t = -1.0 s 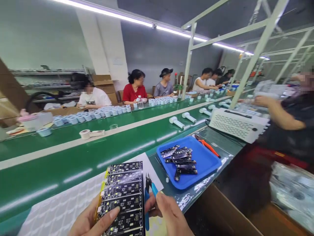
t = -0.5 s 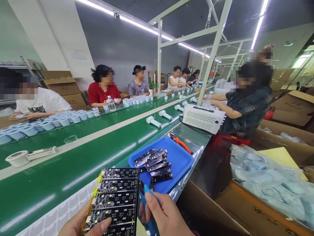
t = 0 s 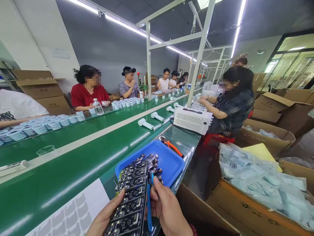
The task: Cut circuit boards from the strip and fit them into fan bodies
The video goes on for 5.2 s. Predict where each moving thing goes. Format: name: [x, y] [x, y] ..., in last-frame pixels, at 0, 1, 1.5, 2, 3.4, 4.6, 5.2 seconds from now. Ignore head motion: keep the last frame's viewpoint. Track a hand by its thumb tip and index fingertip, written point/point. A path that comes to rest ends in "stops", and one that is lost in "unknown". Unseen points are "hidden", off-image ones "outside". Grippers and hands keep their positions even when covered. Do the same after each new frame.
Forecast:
black circuit board strip: hidden [132, 197] [140, 195] hidden [144, 179] [132, 169] [130, 159]
blue-handled cutters: [150, 193] [155, 186] [159, 179] [160, 187] [163, 195] [141, 172] [147, 167]
yellow tape strip: hidden hidden hidden hidden [128, 180] [125, 175] [123, 162]
right hand: [157, 175]/[155, 200] [157, 172]/[160, 194] [162, 172]/[163, 196] [165, 172]/[164, 195] [161, 186]/[162, 210] [138, 183]/[140, 181] [145, 178]/[146, 174]

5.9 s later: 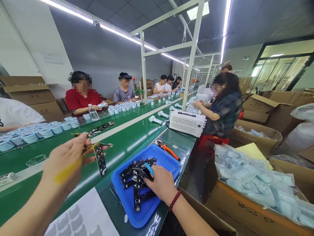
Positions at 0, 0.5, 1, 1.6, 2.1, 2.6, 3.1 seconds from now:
black circuit board strip: [100, 147] [127, 165] [125, 163] [124, 168] [127, 171] hidden hidden
blue-handled cutters: [149, 170] [143, 168] [147, 172] [155, 163] [138, 177] [138, 182] [149, 159]
yellow tape strip: [74, 167] [109, 200] [108, 183] [122, 174] [130, 201] [111, 192] [124, 212]
left hand: [95, 131]/[94, 146] [121, 159]/[123, 164] [124, 163]/[120, 167] [108, 166]/[111, 170] [115, 172]/[115, 180] [105, 174]/[101, 185] [118, 182]/[119, 197]
right hand: [146, 180]/[148, 177] [128, 188]/[138, 160] [144, 171]/[143, 175] [149, 166]/[158, 173] [131, 184]/[139, 189] [138, 188]/[140, 190] [147, 165]/[151, 172]

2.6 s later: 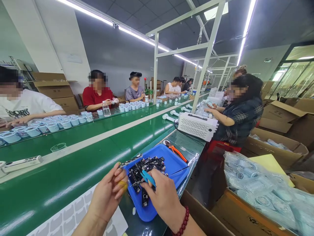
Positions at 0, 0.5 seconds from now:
blue-handled cutters: [147, 178] [159, 157]
yellow tape strip: [123, 183] [135, 203]
left hand: [117, 165]/[114, 176] [130, 174]/[130, 188]
right hand: [146, 183]/[149, 185] [157, 162]/[160, 169]

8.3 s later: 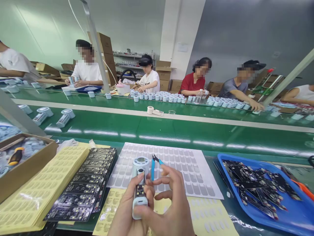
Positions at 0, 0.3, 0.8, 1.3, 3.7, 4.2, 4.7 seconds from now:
light blue fan body: [140, 186] [128, 192] [132, 196] [135, 195] [138, 127] stops
light blue fan body: [65, 117] [65, 117] [65, 117] [65, 117] [84, 117] [106, 143] [134, 178]
left hand: [144, 177]/[147, 174] [144, 195]/[139, 188] [148, 202]/[142, 190] [152, 196]/[145, 186] [88, 115]/[88, 117] [109, 143]/[118, 144] [139, 170]/[138, 169]
right hand: [142, 203]/[157, 172] [169, 204]/[168, 202] [162, 208]/[160, 212] [156, 213]/[159, 217] unknown

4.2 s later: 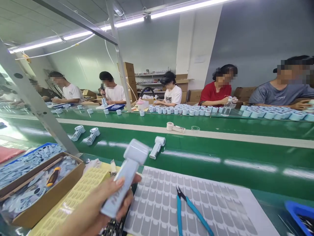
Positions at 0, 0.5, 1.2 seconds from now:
light blue fan body: [125, 177] outside outside
left hand: [129, 176]/[138, 176] [162, 216]/[161, 214] [158, 215]/[158, 225]

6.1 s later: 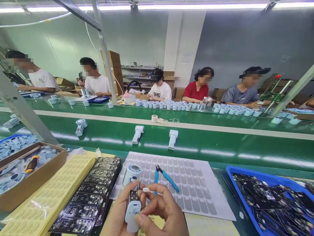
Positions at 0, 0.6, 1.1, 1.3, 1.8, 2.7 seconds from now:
light blue fan body: [133, 193] [130, 198] [130, 196] [133, 197] [131, 209] [138, 198]
left hand: [139, 182]/[136, 183] [135, 185]/[133, 186] [134, 186]/[135, 188] [138, 188]/[138, 188] [143, 209]/[142, 204] [136, 188]/[135, 183]
right hand: [136, 221]/[146, 190] [135, 219]/[143, 192] [134, 218]/[140, 191] [130, 219]/[150, 180] outside [141, 223]/[141, 226]

